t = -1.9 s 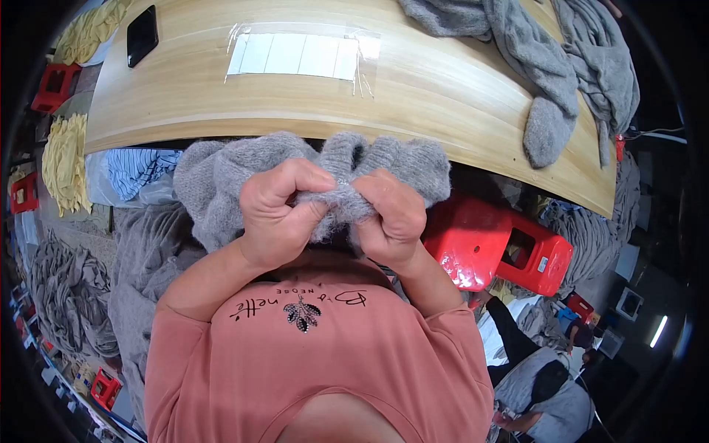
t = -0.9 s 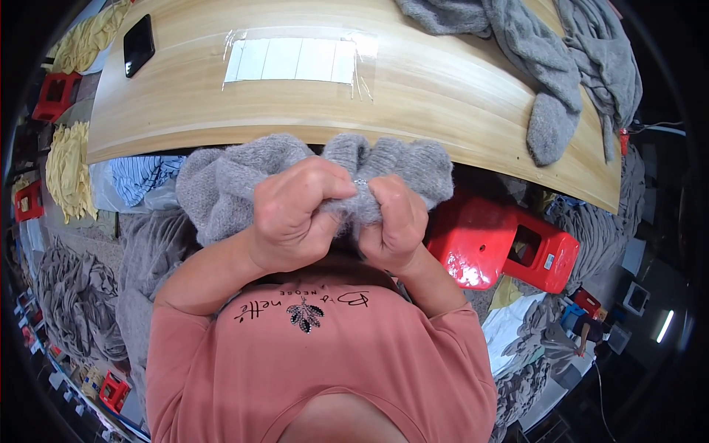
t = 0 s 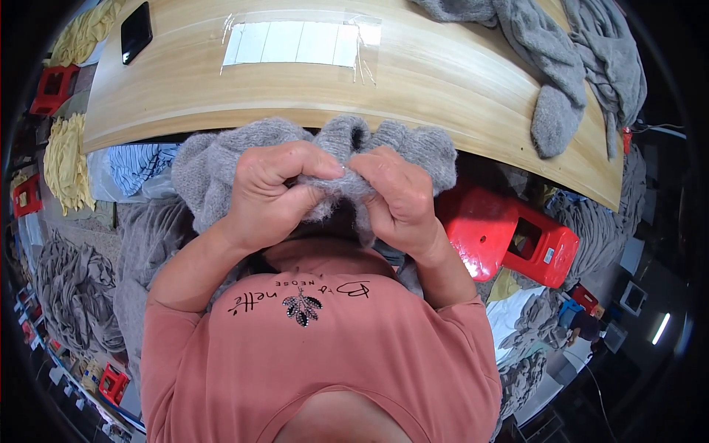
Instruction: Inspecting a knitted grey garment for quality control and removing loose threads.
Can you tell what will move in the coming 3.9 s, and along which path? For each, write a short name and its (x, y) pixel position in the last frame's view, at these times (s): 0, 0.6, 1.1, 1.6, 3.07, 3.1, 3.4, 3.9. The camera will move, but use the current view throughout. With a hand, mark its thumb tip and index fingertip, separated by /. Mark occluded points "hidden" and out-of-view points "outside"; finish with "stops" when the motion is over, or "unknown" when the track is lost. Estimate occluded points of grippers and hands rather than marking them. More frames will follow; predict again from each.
grey knitted cardigan: (310, 166) (311, 169) (310, 169) (318, 166) (317, 175) (316, 176) (317, 174) (325, 173)
left hand: (316, 188)/(334, 173) (329, 199)/(337, 184) (320, 202)/(332, 192) (320, 204)/(334, 196) (325, 205)/(325, 201) (323, 205)/(324, 200) (320, 203)/(326, 200) (333, 187)/(336, 190)
right hand: (360, 183)/(353, 166) (353, 201)/(351, 182) (365, 202)/(357, 191) (365, 211)/(366, 193) (350, 208)/(345, 200) (350, 208)/(345, 201) (351, 192)/(346, 187) (361, 197)/(365, 188)

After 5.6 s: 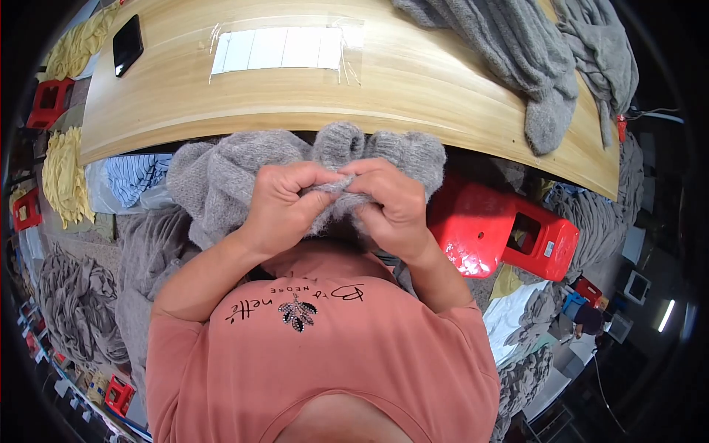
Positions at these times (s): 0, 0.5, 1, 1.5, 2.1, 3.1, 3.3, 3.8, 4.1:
left hand: (336, 193)/(344, 185) (316, 197)/(331, 185) (311, 190)/(330, 178) (304, 167)/(312, 152) (314, 186)/(315, 184) (292, 128)/(301, 129) (275, 119)/(284, 120) (241, 107)/(251, 106) (240, 104)/(252, 103)
right hand: (361, 199)/(354, 187) (359, 200)/(343, 181) (347, 200)/(343, 185) (394, 155)/(397, 138) (333, 191)/(331, 187) (378, 209)/(388, 193) (384, 214)/(388, 195) (368, 213)/(375, 193) (347, 209)/(359, 200)

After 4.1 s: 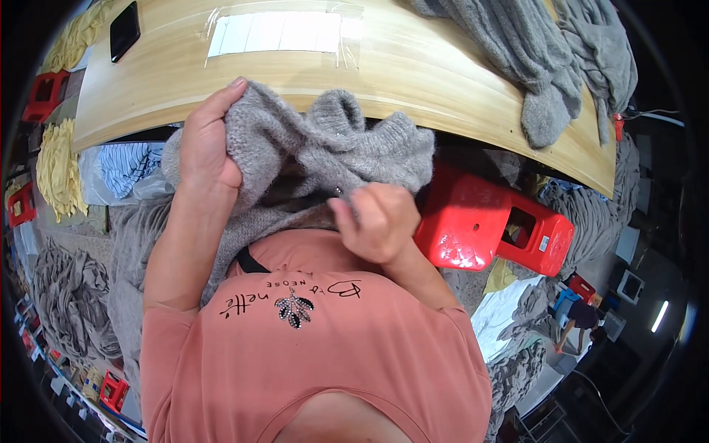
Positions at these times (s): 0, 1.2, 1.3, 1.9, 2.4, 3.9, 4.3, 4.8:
grey knitted cardigan: (301, 150) (295, 147) (293, 149) (292, 162) (293, 155) (291, 163) stops
left hand: (236, 83)/(249, 83) (250, 91)/(261, 87) (255, 94)/(262, 92) (335, 173)/(337, 171) (336, 172)/(335, 168) (290, 140)/(297, 134) (309, 164)/(307, 158) (316, 168)/(311, 170)
right hand: (344, 193)/(356, 183) (409, 182)/(412, 156) (426, 172)/(430, 158) (343, 227)/(340, 211) (353, 177)/(349, 171) (386, 146)/(377, 126) (325, 162)/(325, 156) (329, 161)/(329, 165)

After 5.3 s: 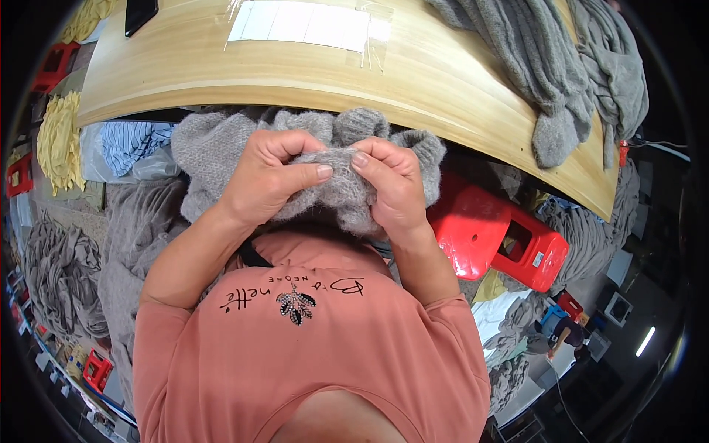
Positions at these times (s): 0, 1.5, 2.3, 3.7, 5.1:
grey knitted cardigan: (308, 164) (317, 158) (311, 156) (295, 158) (299, 153)
left hand: (328, 173)/(327, 170) (306, 96)/(315, 95) (274, 103)/(283, 99) (326, 161)/(328, 153) (313, 180)/(319, 173)
right hand: (353, 157)/(342, 162) (343, 218)/(379, 200) (392, 195)/(391, 180) (354, 173)/(341, 155) (341, 180)/(333, 157)

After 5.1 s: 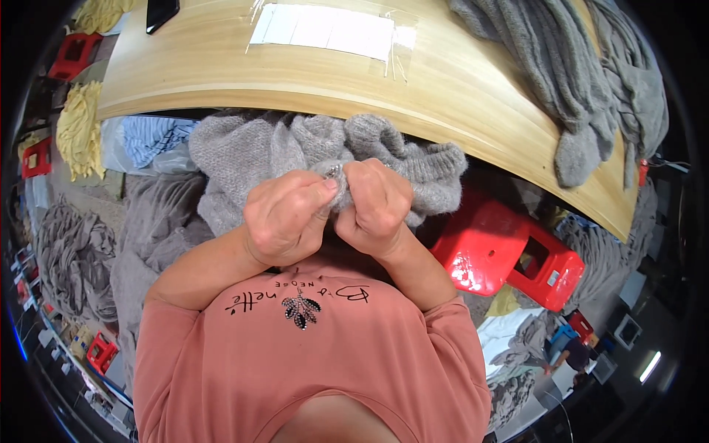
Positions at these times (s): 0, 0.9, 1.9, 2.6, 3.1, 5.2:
grey knitted cardigan: (316, 164) (256, 187) (222, 212) (223, 199) (229, 198) outside
left hand: (329, 193)/(334, 186) (289, 205)/(291, 189) (252, 243)/(246, 243) stops
right hand: (358, 192)/(350, 170) (334, 200)/(311, 185) (296, 239)/(267, 228) (281, 226)/(255, 218) (295, 229)/(263, 223) (320, 169)/(319, 163)

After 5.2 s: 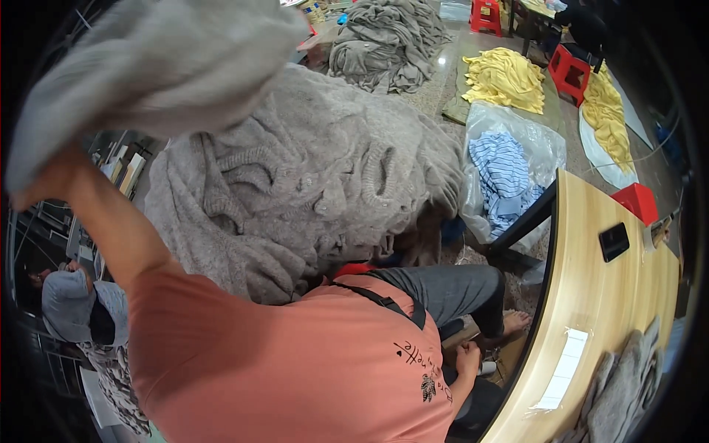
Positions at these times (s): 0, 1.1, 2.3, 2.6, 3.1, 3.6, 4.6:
grey knitted cardigan: (615, 393) (615, 393) (527, 410) (513, 383) (501, 388) (502, 380) (498, 381)
left hand: (38, 123)/(47, 103) (447, 256)/(471, 254) (558, 360)/(556, 363) (587, 144)/(587, 135) (479, 371)/(481, 370) (480, 431)/(482, 433) (482, 346)/(495, 368)
right hand: (459, 348)/(463, 347) outside outside outside outside outside (443, 410)/(456, 409)

